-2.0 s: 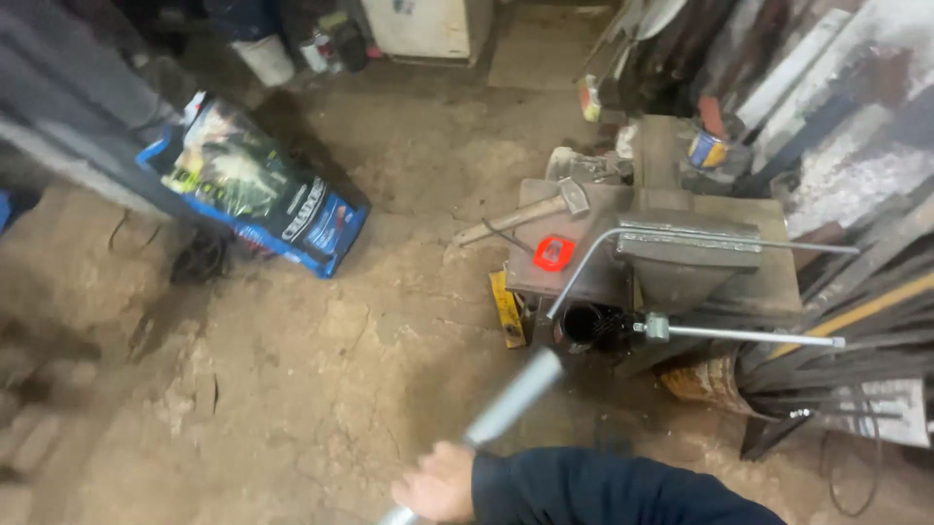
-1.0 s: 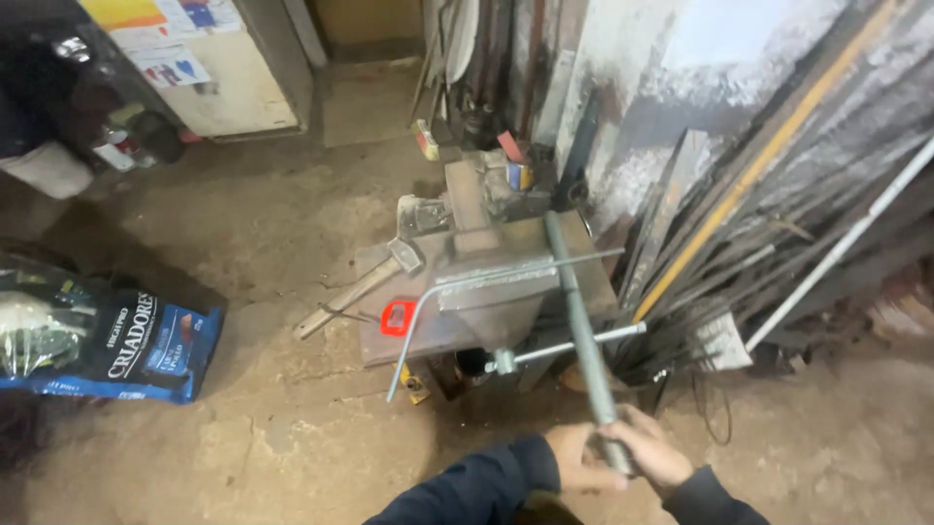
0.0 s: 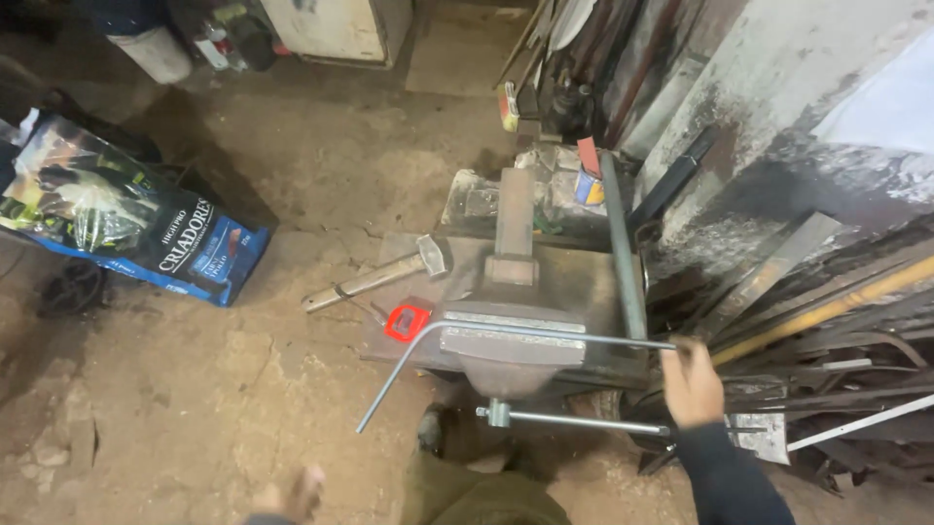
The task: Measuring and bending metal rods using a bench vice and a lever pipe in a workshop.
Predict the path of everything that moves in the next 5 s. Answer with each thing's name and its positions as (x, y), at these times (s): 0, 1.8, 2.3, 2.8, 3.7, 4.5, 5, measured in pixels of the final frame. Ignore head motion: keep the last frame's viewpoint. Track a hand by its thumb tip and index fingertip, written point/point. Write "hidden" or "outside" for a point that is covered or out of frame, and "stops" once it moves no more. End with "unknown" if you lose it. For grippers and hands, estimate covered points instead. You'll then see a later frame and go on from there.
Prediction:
bent metal rod: (504, 330) hidden hidden (768, 194) outside outside outside

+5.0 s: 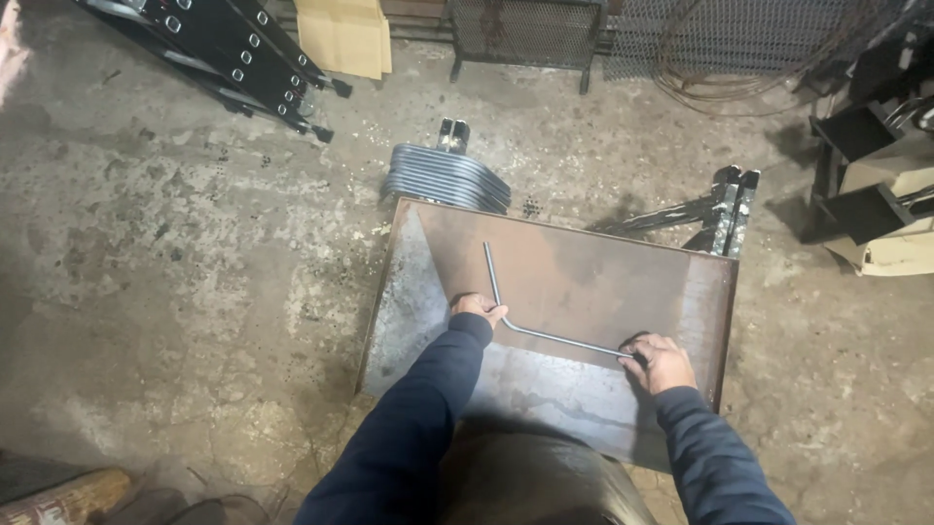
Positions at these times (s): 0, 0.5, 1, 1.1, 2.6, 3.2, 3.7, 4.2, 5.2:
bent metal rod: (552, 337) (553, 335) (552, 336) (553, 336) (549, 339) (551, 361) (525, 373) outside outside
left hand: (505, 308)/(493, 308) (505, 307)/(493, 307) (506, 308)/(495, 306) (506, 308)/(495, 307) (396, 378)/(394, 379) outside outside outside outside
right hand: (622, 360)/(626, 351) (623, 355)/(627, 347) (624, 358)/(630, 349) (624, 358)/(629, 349) (622, 364)/(631, 354) (595, 381)/(598, 359) (553, 395)/(562, 397) outside outside

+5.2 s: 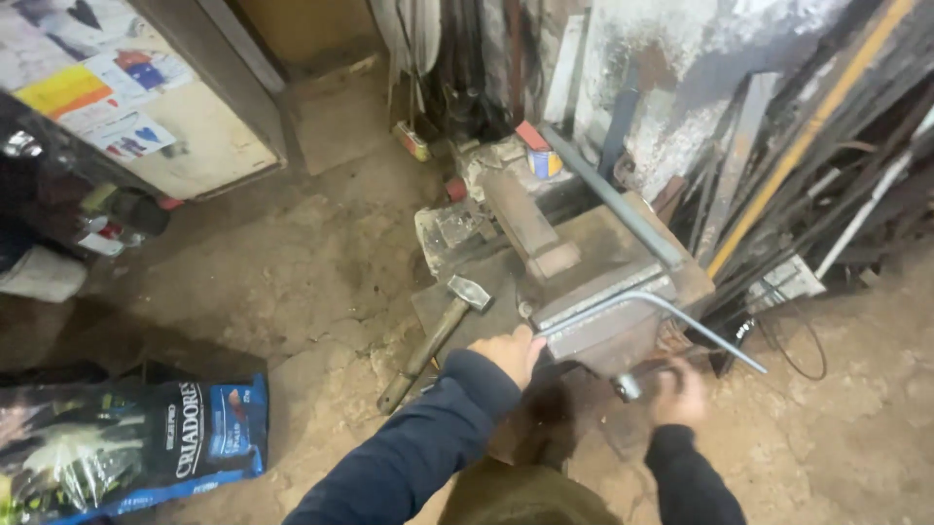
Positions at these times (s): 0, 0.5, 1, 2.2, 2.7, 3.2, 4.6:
steel vice handle: (652, 382) (666, 355) (677, 359) (640, 398) (639, 395) (644, 400) (605, 399)
left hand: (541, 337)/(523, 339) (540, 342)/(519, 348) (543, 343)/(522, 344) (548, 344)/(525, 350) (546, 346)/(522, 352) (541, 339)/(527, 347) (504, 475)/(503, 417)
right hand: (665, 372)/(673, 360) (715, 313)/(722, 310) (742, 320)/(718, 323) (630, 392)/(636, 384) (627, 393)/(629, 386) (608, 414)/(636, 395) (518, 465)/(523, 458)

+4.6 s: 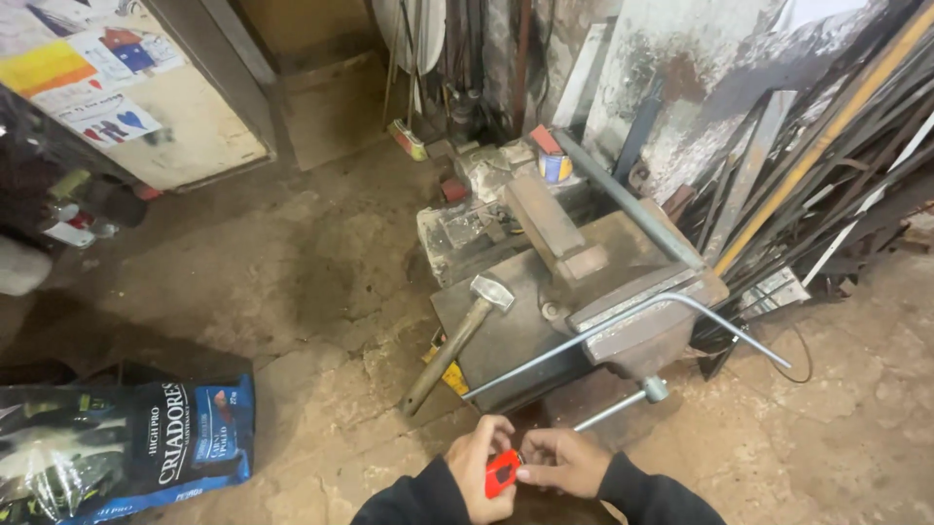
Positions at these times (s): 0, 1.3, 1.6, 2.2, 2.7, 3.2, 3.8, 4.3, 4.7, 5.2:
red tape measure: (502, 472) (470, 421) (493, 360) (488, 360) (488, 360) (488, 360) (501, 366) (507, 481) (441, 482) (415, 434)
steel vice handle: (610, 410) (599, 430) (578, 431) (584, 430) (696, 385) (643, 406) (578, 437) (593, 431) stops
left hand: (508, 486)/(507, 428) (475, 434)/(461, 384) (497, 382)/(492, 345) (557, 360)/(547, 361) (564, 369)/(552, 368) (564, 360)/(550, 364) (509, 390)/(501, 340) (515, 486)/(510, 440) (455, 500)/(456, 456) (438, 440)/(433, 415)
right hand: (521, 476)/(526, 469) (560, 434)/(559, 436) (542, 458)/(548, 444) (492, 472)/(509, 466) (677, 351)/(688, 354) (656, 386)/(663, 372) (564, 486)/(560, 464) (533, 472)/(536, 481) (558, 427)/(552, 424) (578, 372)/(573, 374)

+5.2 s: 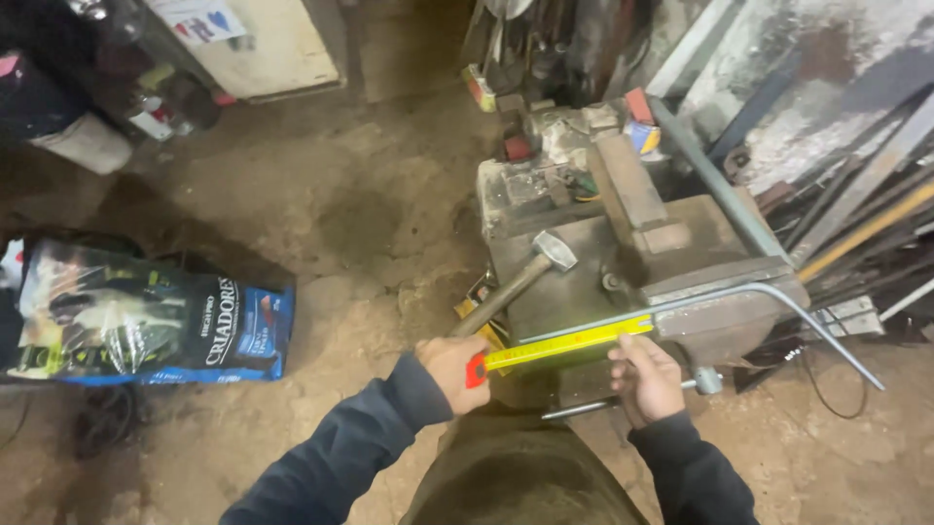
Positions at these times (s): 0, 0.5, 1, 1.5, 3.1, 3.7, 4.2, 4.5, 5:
grey steel lever pipe: (715, 181) (715, 181) (715, 181) (715, 181) outside (451, 435) (455, 390) (513, 348) (492, 324)
bent metal rod: (692, 300) (692, 300) (692, 300) (697, 294) (728, 254) stops
red tape measure: (476, 370) (475, 355) (532, 348) (583, 297) stops
steel vice handle: (625, 400) (625, 400) (623, 392) (655, 403) (770, 322) stops
left hand: (483, 382)/(481, 357) (487, 372)/(486, 350) (530, 362)/(525, 321) (503, 336)/(506, 348) (676, 497)/(676, 444) unknown
right hand: (627, 340)/(620, 341) (607, 371)/(605, 375) (532, 425)/(551, 409) (601, 445)/(606, 433) outside (478, 400)/(472, 393) (507, 362)/(504, 368) (454, 403)/(461, 378) (431, 358)/(437, 354)

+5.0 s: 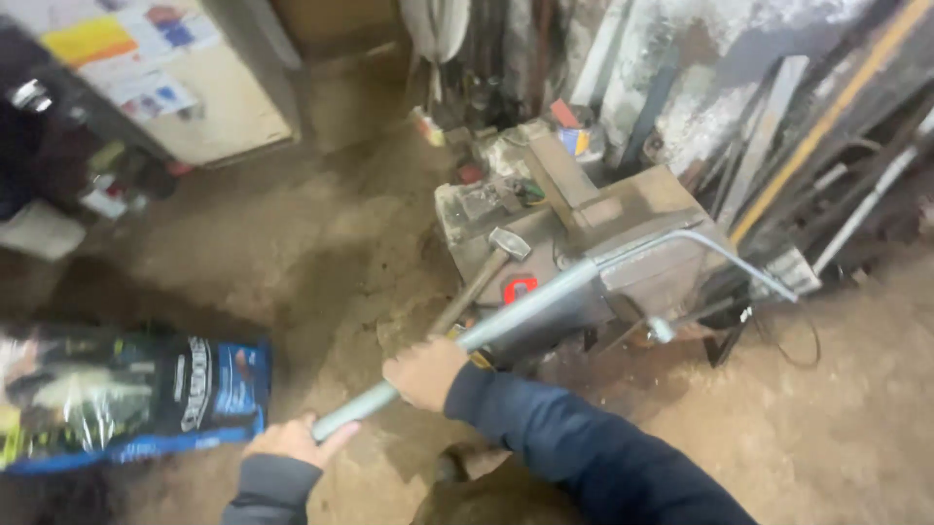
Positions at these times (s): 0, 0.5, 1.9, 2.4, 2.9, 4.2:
grey steel lever pipe: (455, 347) (434, 394) (433, 447) outside (714, 372) (655, 127)
left hand: (354, 430)/(319, 436) outside outside unknown
right hand: (401, 387)/(407, 383) (405, 445)/(411, 440) outside outside (693, 363)/(681, 350) (671, 207)/(698, 175)

